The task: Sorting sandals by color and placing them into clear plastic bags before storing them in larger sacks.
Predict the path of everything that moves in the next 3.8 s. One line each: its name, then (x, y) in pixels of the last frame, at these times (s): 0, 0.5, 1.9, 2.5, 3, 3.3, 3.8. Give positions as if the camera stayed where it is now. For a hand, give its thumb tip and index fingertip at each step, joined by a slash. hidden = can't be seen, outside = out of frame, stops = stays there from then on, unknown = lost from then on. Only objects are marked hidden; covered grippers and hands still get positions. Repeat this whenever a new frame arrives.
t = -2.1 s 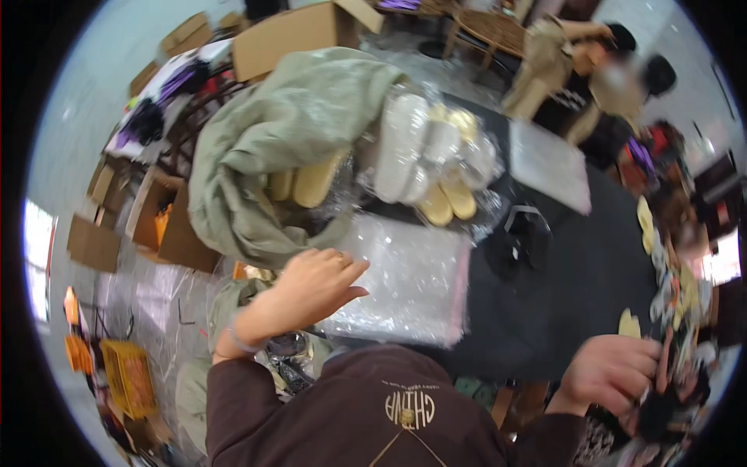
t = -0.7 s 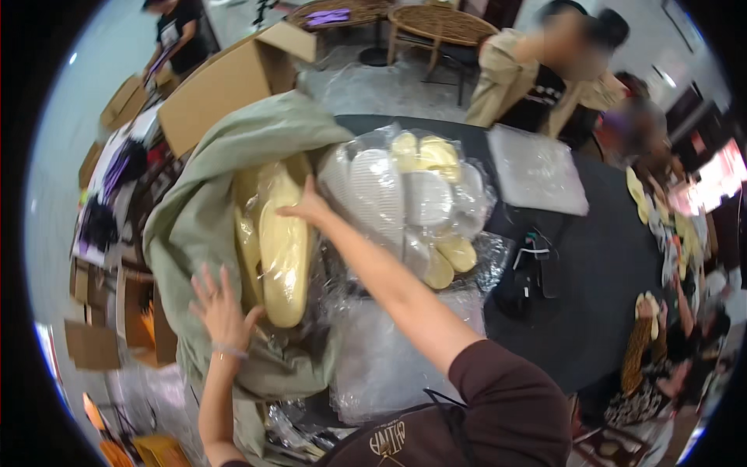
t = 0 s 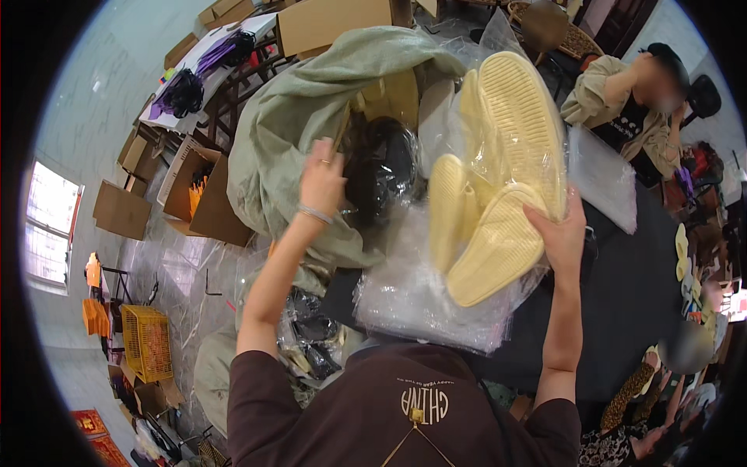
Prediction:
pair of yellow sandals: (514, 134) (463, 265) (456, 274) (458, 279) (453, 282) (450, 287) (454, 293)
pair of yellow sandals: (493, 245) (394, 228) (393, 182) (401, 203) stops
pair of yellow sandals: (449, 210) (434, 187) (383, 141) stops
left hand: (346, 184)/(343, 157) (365, 252)/(383, 245) (354, 180)/(329, 175) (407, 270)/(394, 271) (390, 272)/(382, 277) (378, 274)/(373, 280) (373, 283)/(359, 283)
right hand: (525, 206)/(545, 179) (398, 292)/(399, 260) (488, 285)/(489, 276) (508, 284)/(498, 283) (509, 316)/(512, 307) (492, 342)/(496, 334) (481, 354)/(487, 346)

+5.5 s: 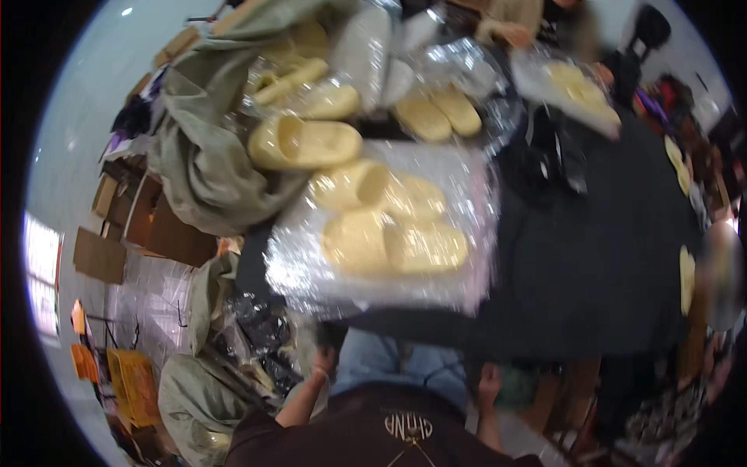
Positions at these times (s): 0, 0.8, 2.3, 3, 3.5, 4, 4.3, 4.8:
pair of yellow sandals: (388, 219) (388, 219) (388, 219) (380, 229) (386, 244) (388, 253) (388, 253) (380, 253)
stack of clear plastic bags: (379, 233) (379, 233) (388, 235) (382, 239) (382, 257) (366, 272) stops
left hand: (329, 349)/(327, 347) (288, 303)/(275, 289) (311, 276)/(284, 267) (302, 257)/(281, 251) (301, 283)/(298, 277) (304, 292)/(277, 266) (332, 293)/(315, 263) (338, 294)/(316, 264)
right hand: (487, 377)/(490, 372) (529, 354)/(532, 342) (458, 214)/(475, 202) (453, 214)/(472, 205) (464, 224)/(479, 212) (490, 226)/(501, 202) (447, 169)/(428, 192) (440, 227)/(427, 210)

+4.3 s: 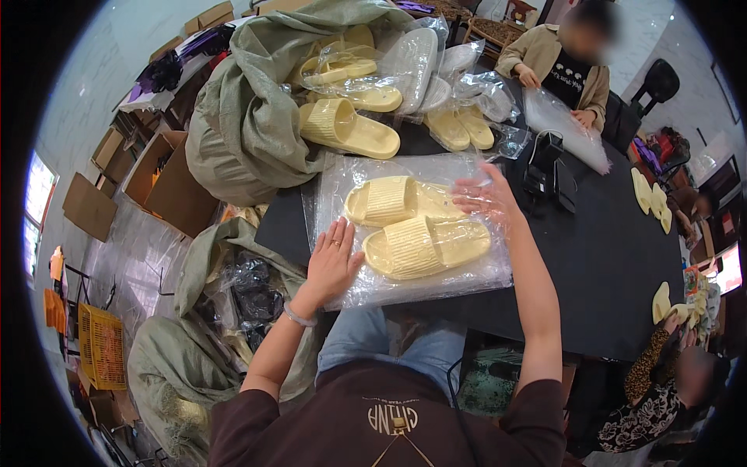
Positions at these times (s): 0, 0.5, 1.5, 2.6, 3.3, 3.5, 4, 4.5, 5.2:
pair of yellow sandals: (418, 226) (413, 224) (480, 178) (465, 221) (481, 211) (556, 216) (609, 284) stops
pair of yellow sandals: (350, 121) (350, 121) (350, 121) (350, 121) (350, 121) (350, 121) (350, 121) (340, 120) (369, 111)
left hand: (358, 255)/(348, 225) (365, 256)/(348, 226) (369, 222)/(360, 195) (358, 182)/(340, 160) unknown
right hand: (479, 168)/(458, 184) (462, 215)/(452, 200) (494, 190)/(502, 168) (472, 212)/(478, 205) (488, 200)/(489, 193) (575, 223)/(580, 216) (498, 183)/(496, 170) (360, 120)/(372, 97) (377, 109)/(373, 93)

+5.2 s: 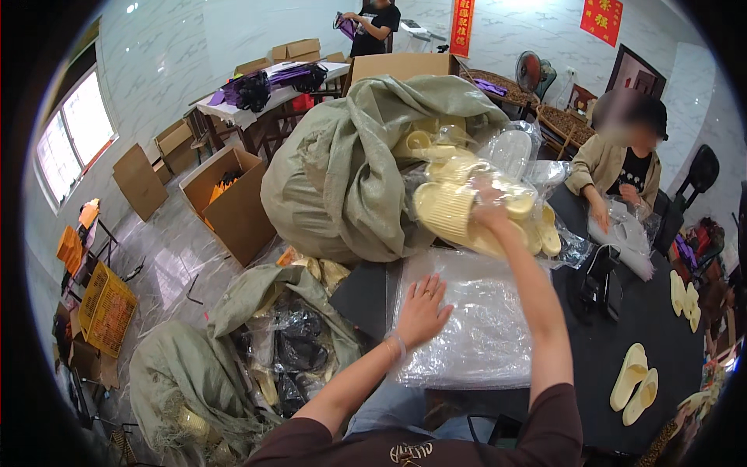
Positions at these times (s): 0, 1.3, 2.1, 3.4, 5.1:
pair of yellow sandals: (467, 210) (581, 280) (512, 323) (507, 313) (635, 388)
left hand: (446, 307)/(438, 283) (398, 331)/(405, 323) (415, 322)/(413, 296) (428, 284)/(430, 262) (455, 325)/(454, 298)
right hand: (466, 204)/(464, 187) (592, 269)/(588, 262) (483, 298)/(488, 284) (495, 295)/(498, 287) (646, 383)/(655, 381)

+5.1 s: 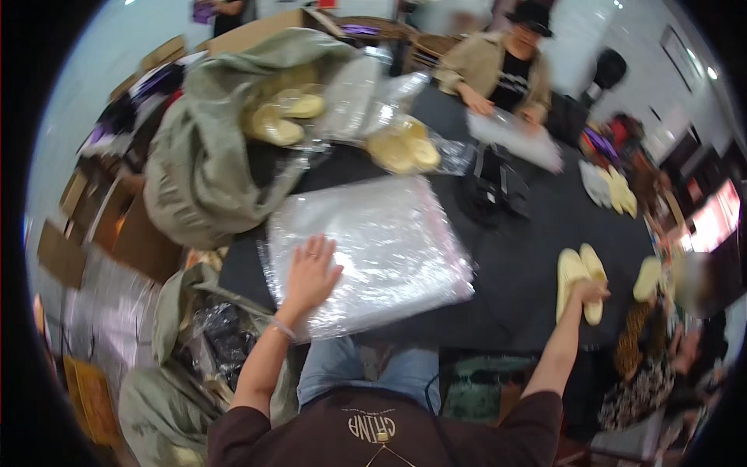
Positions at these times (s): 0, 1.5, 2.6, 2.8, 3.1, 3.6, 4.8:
pair of yellow sandals: (284, 117) (360, 215) (401, 228) (476, 211) (546, 158) (370, 241) (532, 274)
left hand: (342, 269)/(333, 242) (304, 254)/(298, 236) (289, 306)/(290, 288) (285, 307)/(283, 289) (289, 301)/(283, 281) (310, 256)/(281, 231) (257, 294)/(253, 279)
right hand: (592, 277)/(602, 273) (442, 233)/(435, 231) (416, 225)/(413, 215) (476, 205)/(475, 196) (542, 153)/(536, 146) (364, 229)/(377, 230) (540, 266)/(537, 267)

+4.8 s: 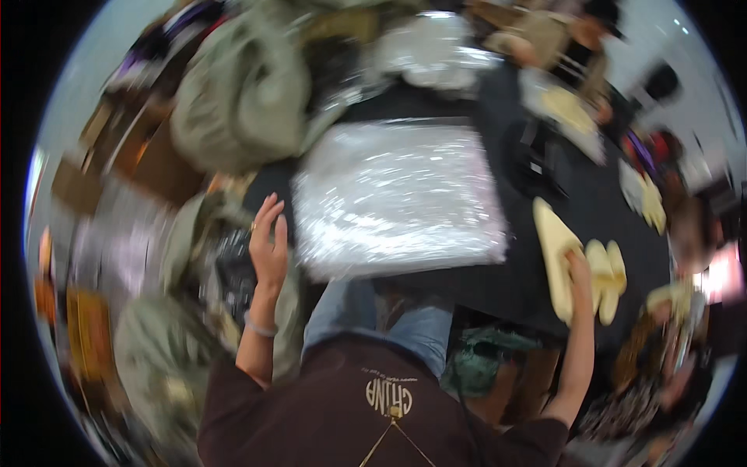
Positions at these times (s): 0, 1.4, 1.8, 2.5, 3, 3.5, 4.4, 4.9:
pair of yellow sandals: (558, 257) (579, 270) stops
black sandals in clear plastic: (233, 263) (229, 276) (273, 144) (380, 88) stops
left hand: (281, 222)/(279, 206) (228, 302)/(229, 297) (238, 235)/(236, 198) (267, 320)/(239, 323) (241, 311)/(214, 305) (225, 308)/(223, 308) (213, 262)/(186, 251) (200, 261)/(180, 248)
right hand: (567, 251)/(564, 252) (515, 258)/(523, 239) (486, 254)/(486, 243) (488, 251)/(488, 243) (493, 254)/(493, 247) (488, 254)/(487, 248) (493, 258)/(494, 253) (489, 259)/(488, 254)

